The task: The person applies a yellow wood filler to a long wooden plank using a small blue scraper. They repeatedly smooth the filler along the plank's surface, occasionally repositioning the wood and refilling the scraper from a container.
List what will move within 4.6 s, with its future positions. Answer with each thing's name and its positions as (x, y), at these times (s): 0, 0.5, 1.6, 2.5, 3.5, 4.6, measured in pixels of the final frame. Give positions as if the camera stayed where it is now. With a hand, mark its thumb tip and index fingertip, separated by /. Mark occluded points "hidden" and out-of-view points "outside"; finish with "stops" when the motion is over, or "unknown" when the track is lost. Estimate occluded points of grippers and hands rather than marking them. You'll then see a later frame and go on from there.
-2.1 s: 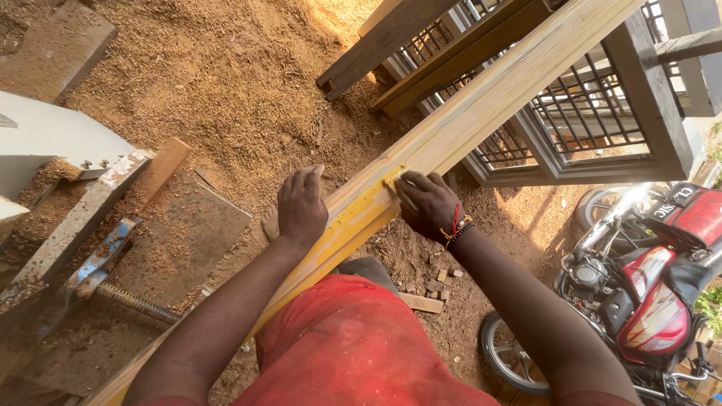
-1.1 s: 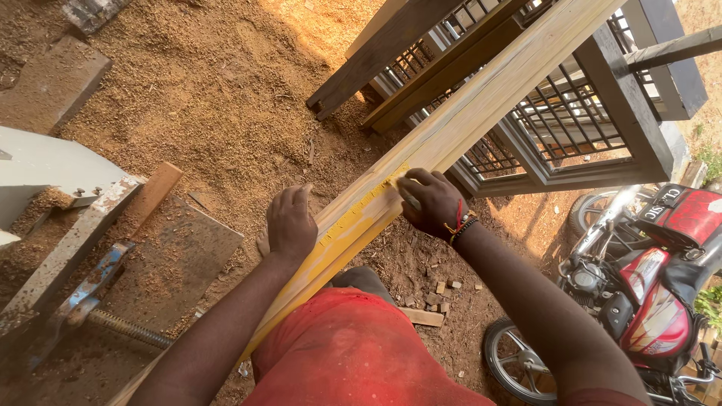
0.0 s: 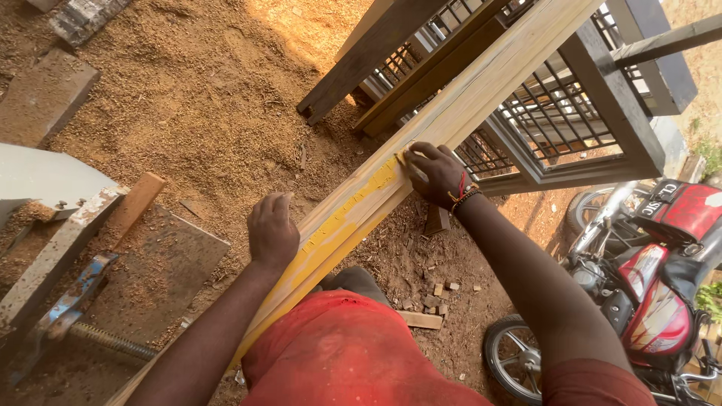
small blue scraper: (405, 162) (428, 138) (316, 240) (411, 230) (365, 229) (411, 192)
left hand: (284, 217)/(288, 193) (286, 218)/(288, 194) (283, 216)/(281, 194) (325, 247)/(302, 210) (349, 174)/(339, 163) (353, 170)/(336, 161)
right hand: (415, 180)/(407, 161) (434, 142)/(429, 137) (323, 243)/(318, 238) (415, 227)/(410, 219) (372, 242)/(363, 228) (414, 201)/(408, 184)

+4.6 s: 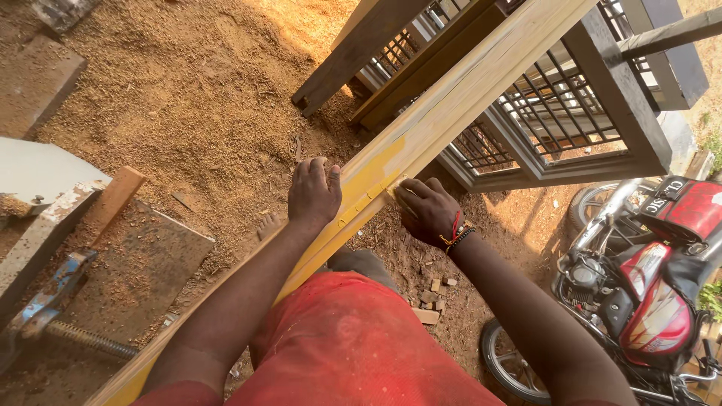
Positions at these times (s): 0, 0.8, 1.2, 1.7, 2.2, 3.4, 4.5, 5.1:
small blue scraper: (397, 191) (428, 158) (449, 140) (393, 168) (342, 227) (483, 170) (447, 120) (474, 114)
left hand: (336, 167)/(320, 158) (334, 164)/(312, 141) (332, 166)/(312, 144) (309, 161)/(306, 151) (302, 159)/(304, 150) (422, 107)/(428, 71) (416, 97)/(412, 87) (424, 91)/(406, 84)
right hand: (400, 200)/(393, 183) (433, 172)/(429, 151) (451, 148)/(450, 136) (394, 173)/(399, 168) (339, 233)/(344, 227) (498, 169)/(478, 154) (454, 138)/(451, 126) (477, 123)/(474, 108)

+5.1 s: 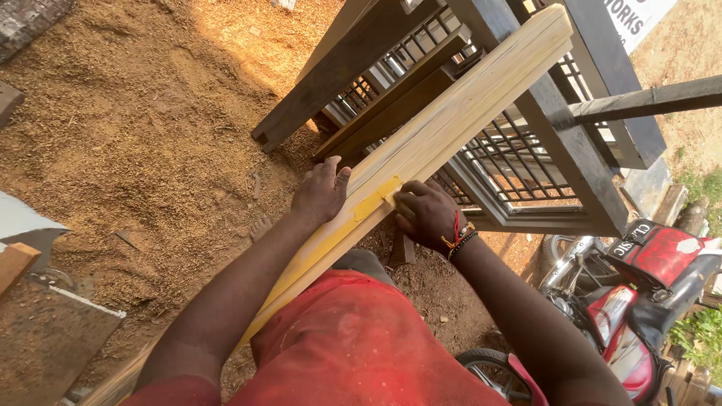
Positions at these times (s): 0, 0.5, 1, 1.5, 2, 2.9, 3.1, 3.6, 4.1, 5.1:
small blue scraper: (394, 201) (412, 176) (429, 161) (453, 135) (470, 113) (431, 128) (409, 152) (359, 208) (358, 237) (474, 193)
left hand: (347, 169)/(333, 155) (351, 166)/(331, 151) (354, 170)/(331, 153) (353, 169)/(328, 152) (354, 169)/(329, 151) (343, 166)/(332, 151) (340, 167)/(330, 149) (333, 170)/(327, 151) (333, 168)/(322, 149) (349, 235)/(338, 194)
right hand: (396, 211)/(394, 193) (415, 185)/(414, 169) (433, 173)/(430, 156) (453, 145)/(451, 130) (471, 133)/(467, 114) (437, 128)/(437, 131) (416, 152)/(416, 155) (361, 210)/(365, 209) (365, 227)/(354, 229) (489, 185)/(468, 179)

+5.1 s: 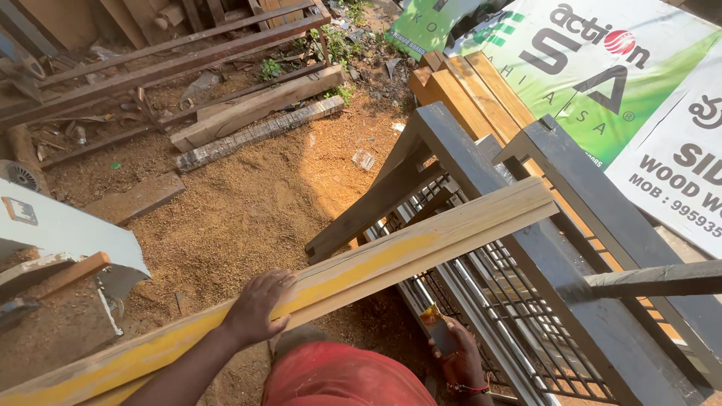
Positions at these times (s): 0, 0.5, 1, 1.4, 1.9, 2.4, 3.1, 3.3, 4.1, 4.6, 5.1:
small blue scraper: (440, 330) (449, 311) (435, 249) (423, 235) (442, 231) (466, 219) (492, 217) (496, 217) (514, 202) (440, 235) (444, 255)
left hand: (289, 316)/(289, 274) (412, 251)/(403, 214) (411, 219)/(408, 215) (417, 221)/(407, 219) (430, 218)/(421, 214) (430, 216)/(417, 210) (428, 215)/(416, 208) (427, 216)/(415, 208) (427, 211)/(416, 206) (418, 201)/(414, 201) (413, 200)/(411, 201)
right hand: (453, 324)/(439, 315) (463, 304)/(449, 295) (434, 259)/(437, 243) (425, 250)/(425, 237) (446, 245)/(445, 232) (469, 235)/(469, 223) (493, 225)/(491, 213) (502, 222)/(500, 210) (523, 209)/(513, 202) (446, 242)/(440, 233) (446, 254)/(442, 257)

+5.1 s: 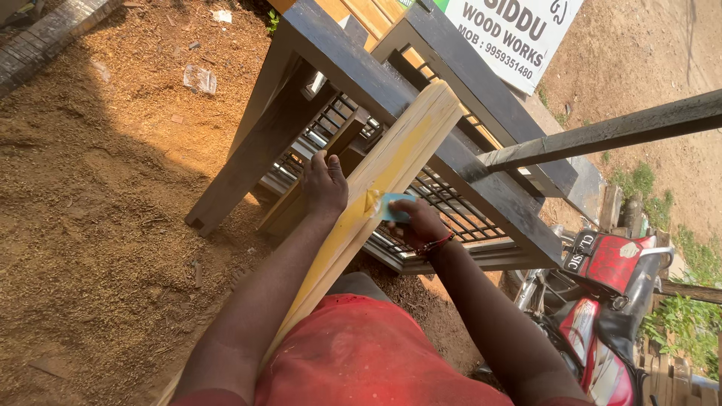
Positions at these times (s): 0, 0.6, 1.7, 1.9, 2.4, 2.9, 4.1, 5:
small blue scraper: (389, 206) (426, 145) (416, 132) (420, 133) (430, 124) (448, 108) (448, 128) (414, 142)
left hand: (334, 157)/(325, 153) (344, 159)/(319, 142) (364, 158)/(339, 137) (382, 140)/(358, 123) (390, 128)/(362, 112) (394, 127)/(362, 105) (388, 125)/(358, 108) (388, 126)/(359, 110)
right hand: (392, 205)/(386, 208) (433, 139)/(426, 140) (438, 137)/(421, 134) (438, 137)/(420, 135) (447, 123)/(431, 119) (458, 107)/(448, 104) (453, 125)/(446, 121) (434, 145)/(423, 143)

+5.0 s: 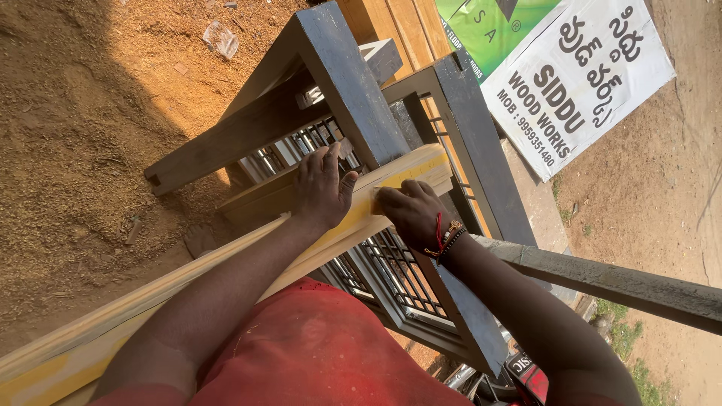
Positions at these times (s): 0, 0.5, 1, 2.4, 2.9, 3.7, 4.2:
small blue scraper: (377, 202) (400, 180) (439, 163) (440, 247) (401, 191) (420, 177) (446, 166)
left hand: (355, 173)/(334, 142) (352, 170)/(331, 144) (353, 172)/(331, 144) (414, 138)/(410, 137) (314, 183)/(307, 185) (320, 180)/(306, 170) (318, 173)/(302, 160)
right hand: (396, 214)/(385, 206) (413, 191)/(404, 186) (449, 172)/(443, 171) (450, 254)/(442, 236) (399, 213)/(402, 191) (422, 196)/(420, 181) (449, 178)/(444, 165)

